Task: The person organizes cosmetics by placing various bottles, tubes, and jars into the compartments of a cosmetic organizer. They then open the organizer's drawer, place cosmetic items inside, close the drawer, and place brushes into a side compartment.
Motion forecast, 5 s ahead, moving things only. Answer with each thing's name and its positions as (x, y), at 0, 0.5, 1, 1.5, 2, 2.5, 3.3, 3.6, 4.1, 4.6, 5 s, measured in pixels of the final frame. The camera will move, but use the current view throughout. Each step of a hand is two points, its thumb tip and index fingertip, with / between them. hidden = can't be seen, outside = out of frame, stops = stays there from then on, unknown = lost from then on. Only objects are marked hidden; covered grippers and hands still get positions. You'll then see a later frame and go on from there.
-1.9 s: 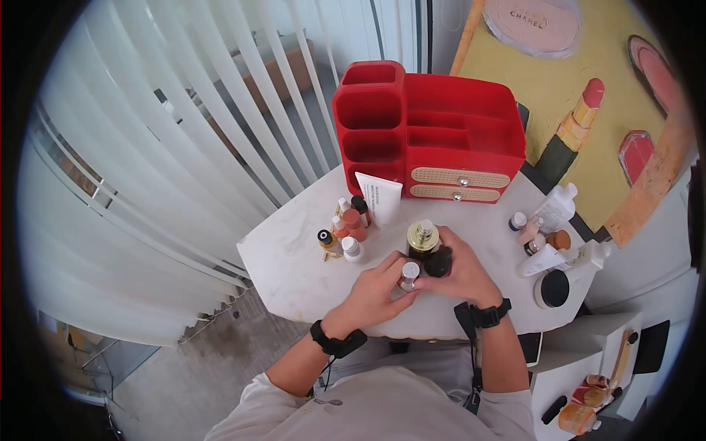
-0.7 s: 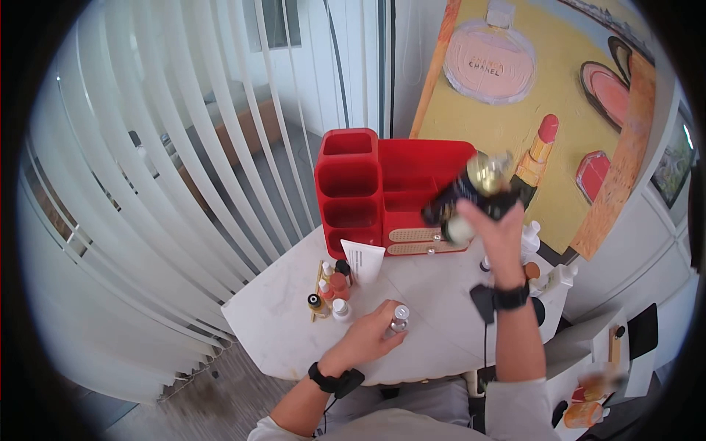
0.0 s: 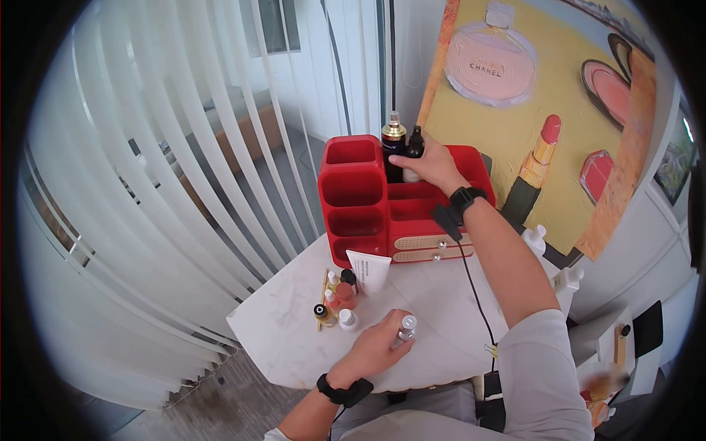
slim clear bottle with silver cap: (405, 330) (406, 329) (455, 296) (439, 150) (425, 142) stops
large white tube: (368, 271) (368, 271) (368, 271) (368, 271) (368, 271) (399, 274) (441, 149) stops
small white tube: (523, 298) (523, 298) (523, 298) (523, 298) (523, 298) (523, 298) (523, 298) (523, 298) (523, 298) (514, 301) (505, 165)
left hand: (411, 344)/(409, 324) (412, 343)/(409, 320) (448, 315)/(433, 284) (364, 327)/(354, 311) (319, 334)/(298, 309) (345, 341)/(305, 296) (343, 347)/(305, 298) (344, 345)/(305, 295) (339, 346)/(301, 298) (346, 343)/(342, 336) (439, 322)/(439, 314)
right hand: (393, 160)/(411, 144) (408, 191)/(419, 149) (442, 317)/(443, 283) (432, 160)/(440, 149) (452, 215)/(440, 185) (405, 289)/(405, 272) (459, 176)/(445, 152) (451, 225)/(452, 193) (393, 329)/(402, 304) (514, 310)/(520, 291) (508, 167)/(519, 149)

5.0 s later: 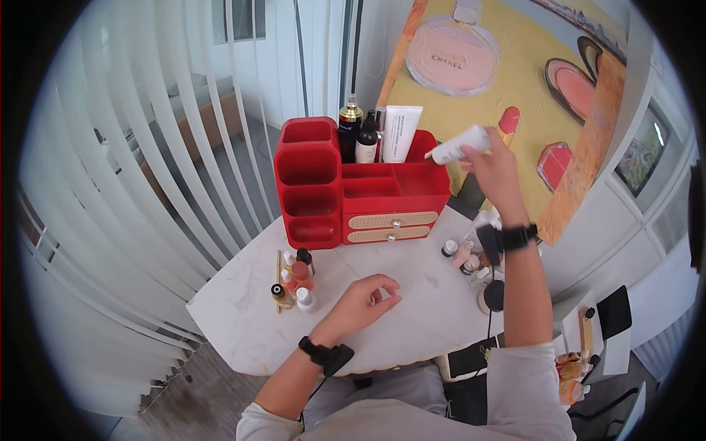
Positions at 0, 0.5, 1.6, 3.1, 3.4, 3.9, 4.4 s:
small white pump bottle: (304, 299) (304, 299) (304, 299) (355, 159) stops
coral bottle: (301, 275) (301, 275) (301, 275) (371, 159) stops
small dark bottle with black cap: (304, 260) (304, 260) (304, 260) (304, 260) (304, 260) (349, 248) (393, 166)
golden oil bottle with black cap: (281, 295) (281, 295) (281, 295) (281, 295) (281, 295) (281, 295) (295, 286)
left hand: (397, 300)/(396, 292) (393, 297)/(391, 293) (347, 326)/(340, 309) (357, 163)/(355, 136) (356, 170)/(358, 138) (291, 309)/(272, 283) (306, 298)/(293, 286)
right hand: (463, 148)/(474, 132) (414, 151)/(416, 135) (340, 272)/(319, 246) (373, 163)/(379, 148) (363, 200)/(364, 179) (350, 258)/(354, 239) (390, 175)/(398, 158)

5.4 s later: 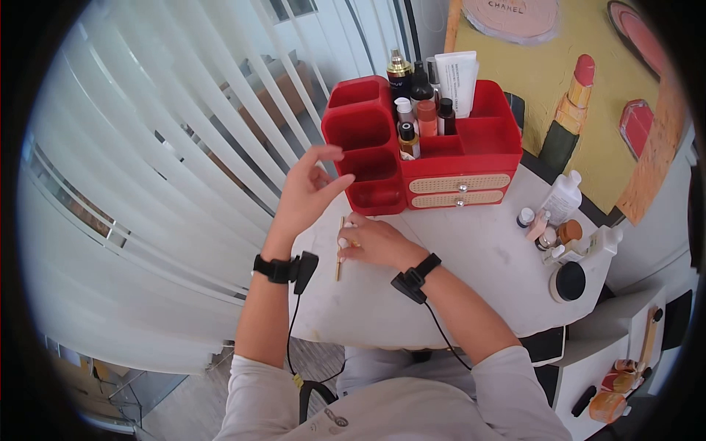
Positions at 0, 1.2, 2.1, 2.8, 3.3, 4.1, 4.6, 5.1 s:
small pink bottle with white cap: (345, 244) (429, 148) stops
small yellow bottle with white cap: (350, 224) (449, 146) stops
pink square perfume bottle: (537, 226) (537, 226) (537, 226) (534, 230) (490, 92) (482, 100) stops
frosted clear bottle with label: hidden (585, 246) hidden hidden hidden hidden (576, 214) (487, 97)
left hand: (349, 181)/(340, 153) (397, 221)/(397, 215) (412, 235)/(410, 229) (414, 242)/(411, 233) stops
right hand: (346, 260)/(343, 241) (438, 165)/(450, 129) (557, 202)/(565, 171) (538, 219)/(544, 215) (507, 82)/(506, 74) (561, 213)/(567, 209) (599, 208)/(597, 200) (504, 96)/(505, 82)

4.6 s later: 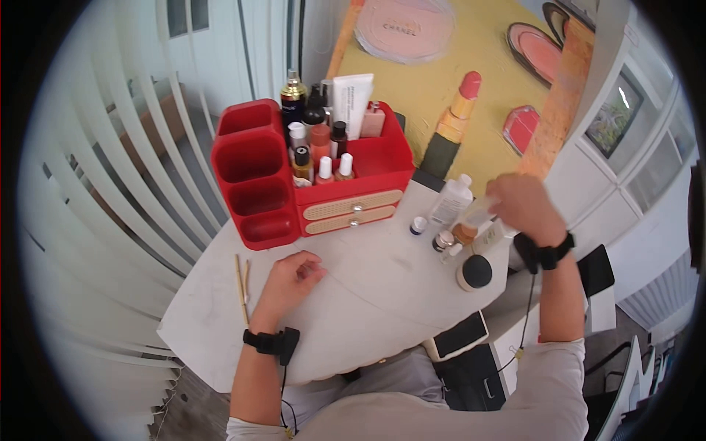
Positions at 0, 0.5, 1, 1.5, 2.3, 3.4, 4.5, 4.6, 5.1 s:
pink square perfume bottle: (373, 121) (373, 121) hidden hidden (390, 107) (383, 119) (385, 125) stops
frosted clear bottle with label: (477, 214) (383, 118) (375, 119) stops
right hand: (496, 205)/(494, 198) (398, 115)/(399, 103) (380, 116)/(375, 101) (391, 107)/(375, 100) (376, 115)/(385, 111) (384, 110)/(391, 100) (433, 194)/(437, 186) (444, 223)/(451, 214) (428, 248)/(437, 235)

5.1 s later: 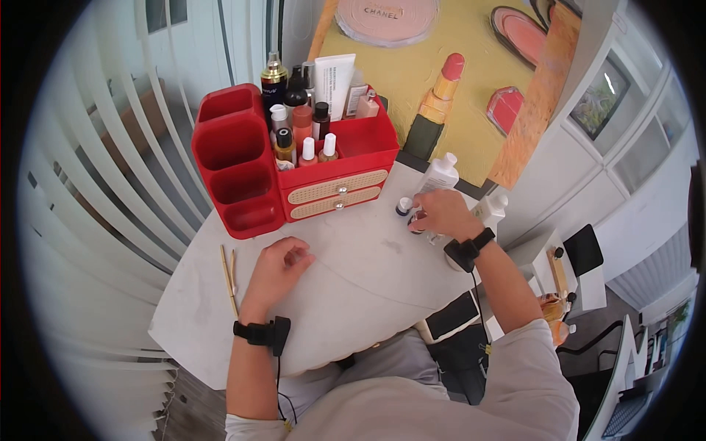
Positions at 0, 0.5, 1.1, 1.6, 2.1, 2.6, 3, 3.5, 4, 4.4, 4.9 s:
dark jar with silver lid: (420, 222) (391, 119) (341, 131) stops
small blue jar with white lid: (404, 206) (404, 206) (404, 206) (400, 210) (362, 109) (351, 116) stops
small clear bottle with white cap: (435, 236) (435, 236) (435, 236) (435, 236) (435, 236) (435, 236) (439, 236) (340, 264) (323, 256) (318, 248) (312, 244)
amber jar with copper lid: (450, 212) (450, 212) (450, 212) (450, 212) (450, 212) (450, 212) (450, 212) (450, 212) (424, 216) (394, 221) (368, 128)
left hand: (311, 261)/(305, 251) (311, 261)/(305, 250) (311, 261)/(305, 250) (312, 260)/(305, 250) (312, 260)/(306, 249) (308, 257)/(304, 247) (312, 262)/(307, 251) (335, 285)/(337, 266) (327, 275)/(324, 259) (323, 264)/(316, 249) (318, 262)/(311, 248)
right hand: (415, 228)/(424, 215) (397, 132)/(399, 113) (350, 138)/(355, 120) (403, 212)/(404, 204) (370, 112)/(370, 101) (366, 117)/(360, 111) (437, 231)/(445, 224) (343, 267)/(345, 257) (443, 212)/(451, 203) (403, 225)/(401, 202) (370, 133)/(365, 109)

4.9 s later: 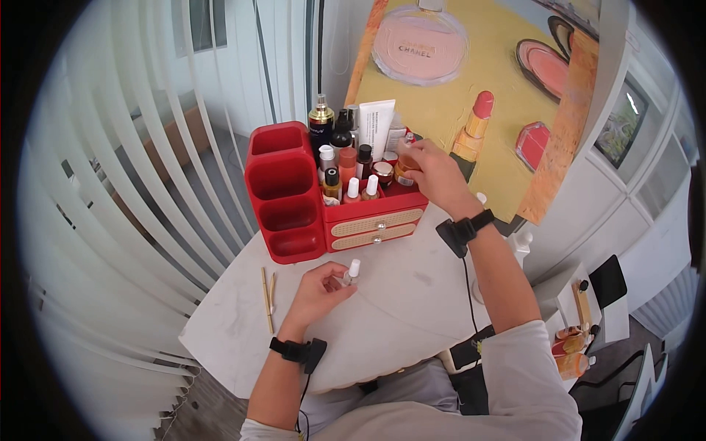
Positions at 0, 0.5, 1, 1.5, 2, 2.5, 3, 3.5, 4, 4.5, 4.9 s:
small clear bottle with white cap: (351, 273) (367, 273) (425, 178) stops
large white bottle: (471, 220) (471, 220) (471, 220) (463, 218) (436, 166) (405, 161) stops
red drawer with woven front: (375, 236) (375, 236) (375, 236) (375, 236) (375, 236) (375, 236) (377, 247) (387, 274) stops
round jar with black lid: (492, 285) (492, 285) (492, 285) (492, 285) (492, 285) (492, 285) (492, 285) (490, 285) (450, 260) (386, 245) (346, 242)
left hand: (355, 290)/(350, 277) (366, 295)/(361, 275) (360, 293)/(359, 280) (356, 290)/(356, 280) (357, 292)/(357, 282) (356, 290)/(355, 282) (361, 303)/(366, 282) (388, 321)/(394, 283) (391, 325)/(391, 279) (389, 324)/(393, 282) (385, 325)/(393, 287)
right hand: (408, 174)/(403, 152) (369, 278)/(369, 269) (417, 183)/(428, 170) (447, 219)/(471, 204) (431, 170)/(455, 145) (409, 174)/(430, 152) (381, 259)/(382, 244) (470, 299)/(486, 271) (441, 266)/(459, 241) (379, 264)/(403, 250) (358, 278)/(370, 260)

